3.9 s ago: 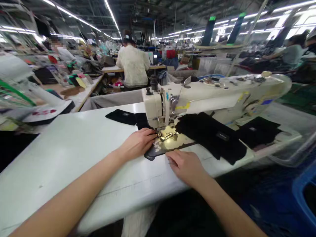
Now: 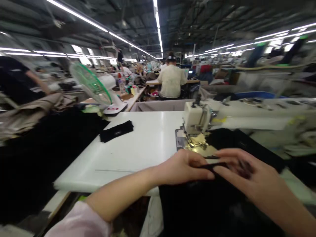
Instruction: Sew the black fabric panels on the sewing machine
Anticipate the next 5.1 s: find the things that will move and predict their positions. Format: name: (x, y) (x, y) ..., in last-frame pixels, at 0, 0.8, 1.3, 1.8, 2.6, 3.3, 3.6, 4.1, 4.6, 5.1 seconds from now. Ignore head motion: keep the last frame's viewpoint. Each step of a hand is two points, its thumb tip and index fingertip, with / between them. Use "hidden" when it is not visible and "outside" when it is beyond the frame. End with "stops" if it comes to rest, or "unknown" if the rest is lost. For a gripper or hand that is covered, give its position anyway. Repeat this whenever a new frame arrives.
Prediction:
black fabric panel with label: (210, 194) (201, 162) (199, 161) (194, 158) (197, 163) (186, 167) (185, 167) (186, 165) stops
small metal thread snips: (244, 168) (253, 165) (248, 169) (245, 165) (246, 167) (226, 187) (220, 195) (215, 199) (211, 197) (212, 197)
left hand: (221, 182)/(213, 179) (186, 153)/(183, 151) (182, 143)/(181, 145) (179, 141)/(179, 143) (183, 147)/(180, 145) (188, 141)/(185, 142) (190, 143)/(188, 144) (188, 141)/(186, 143) stops
right hand: (217, 168)/(218, 157) (231, 157)/(233, 162) (226, 162)/(229, 168) (223, 161)/(223, 159) (225, 161)/(227, 165) (207, 185)/(210, 190) (204, 187)/(202, 184) (208, 187)/(202, 187) stops

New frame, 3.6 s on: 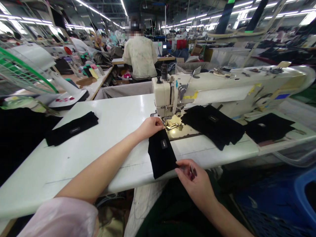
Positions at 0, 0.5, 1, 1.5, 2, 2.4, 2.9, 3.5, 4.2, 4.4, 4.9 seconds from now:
black fabric panel with label: (161, 152) (162, 148) (162, 147) (164, 146) (163, 146) (161, 147) (161, 148) (161, 147) (161, 146) (161, 145) (160, 139)
small metal thread snips: (192, 172) (187, 177) (184, 176) (185, 176) (185, 177) (184, 177) (183, 175) (182, 174) (180, 170) (180, 173) (179, 174)
left hand: (163, 128)/(162, 129) (162, 125)/(160, 128) (163, 125)/(161, 126) (162, 124)/(160, 126) (162, 125)/(159, 127) (162, 125)/(160, 127) (161, 125)/(159, 127) (161, 125)/(159, 127) (161, 123)/(159, 126) (161, 128)/(162, 126) (164, 167)/(172, 161)

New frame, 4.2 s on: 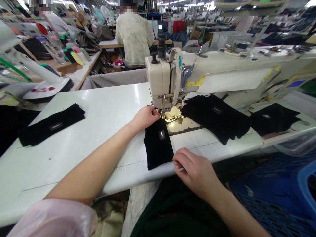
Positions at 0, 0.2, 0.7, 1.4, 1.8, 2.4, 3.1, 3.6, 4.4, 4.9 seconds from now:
black fabric panel with label: (159, 143) (159, 142) (157, 137) (155, 127) (154, 121) (151, 112) (147, 103) (144, 103) (119, 117) (119, 117)
black fabric panel with label: (216, 115) (216, 115) (216, 115) (216, 115) (216, 115) (216, 115) (216, 115) (216, 117) (166, 149) (160, 144)
small metal thread snips: (181, 169) (180, 171) (180, 173) (175, 156) (172, 146) (176, 146) (207, 140) (233, 130) (194, 169) (197, 155)
left hand: (158, 116)/(155, 120) (159, 123)/(159, 119) (163, 166)/(171, 158) (165, 156)/(171, 148) (164, 145)/(169, 140) (161, 132)/(165, 129) (157, 122)/(163, 120) (156, 122)/(161, 116) (163, 143)/(170, 156) (148, 127)/(151, 123)
right hand: (180, 163)/(175, 164) (180, 165)/(176, 165) (180, 164)/(176, 164) (176, 154)/(173, 151) (172, 144)/(170, 142) (179, 145)/(174, 141) (205, 134)/(197, 130) (223, 125)/(221, 127) (182, 159)/(181, 159) (182, 154)/(182, 158)

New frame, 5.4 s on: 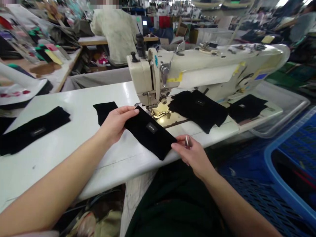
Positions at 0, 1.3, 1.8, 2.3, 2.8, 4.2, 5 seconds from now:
black fabric panel with label: (149, 132) (148, 141) (149, 140) (148, 140) (148, 139) (141, 117) (136, 106)
small metal thread snips: (187, 142) (174, 162) (174, 162) (172, 162) (169, 158) (161, 137) (159, 133)
left hand: (141, 112)/(137, 112) (147, 116)/(144, 119) (146, 115)/(144, 119) (147, 115)/(143, 119) (147, 114)/(145, 116) (152, 138)/(157, 133) (147, 120)/(150, 118)
right hand: (172, 143)/(175, 142) (169, 155)/(163, 156) (168, 155)/(162, 156) (167, 154)/(162, 157) (169, 154)/(162, 155) (159, 135)/(157, 135) (159, 131)/(155, 128)

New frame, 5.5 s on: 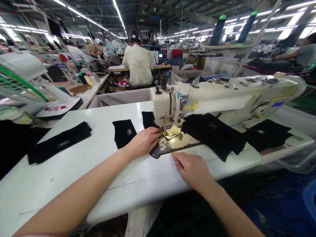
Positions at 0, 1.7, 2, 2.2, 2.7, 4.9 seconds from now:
black fabric panel with label: (60, 143) (60, 143) (63, 143) (60, 142) (48, 146) (48, 146)
black fabric panel with label: (124, 132) (75, 152) (82, 154) (82, 154) (74, 147) (77, 146)
black fabric panel with label: (149, 121) (113, 138) (112, 139) (112, 139) (105, 132) (107, 134)
black fabric panel with label: (213, 131) (213, 131) (213, 131) (213, 131) (214, 134) (173, 163)
left hand: (160, 139)/(164, 136) (101, 165)/(110, 155) (53, 150)/(61, 142) (47, 151)/(48, 150) (100, 138)/(94, 133) (158, 144)/(155, 146)

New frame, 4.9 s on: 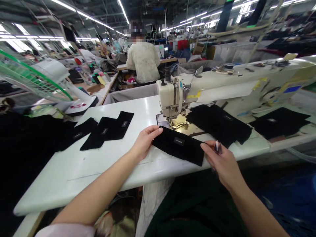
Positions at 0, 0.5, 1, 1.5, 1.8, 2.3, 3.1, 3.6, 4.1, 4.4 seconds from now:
black fabric panel with label: (178, 145) (177, 151) (171, 152) (177, 157) (178, 158) (175, 157) (178, 158) (177, 159) (180, 151) (177, 152)
small metal thread snips: hidden (219, 151) (209, 153) (205, 152) (199, 151) (196, 151) (197, 150) (202, 150) (211, 147) (215, 145)
left hand: (165, 130)/(162, 132) (159, 128)/(159, 137) (158, 132)/(159, 133) (188, 147)/(188, 149) (188, 148)/(188, 151) (186, 150)/(189, 153) (188, 148)/(188, 152) (189, 152)/(188, 154) (163, 139)/(161, 137) (162, 134)/(162, 136)

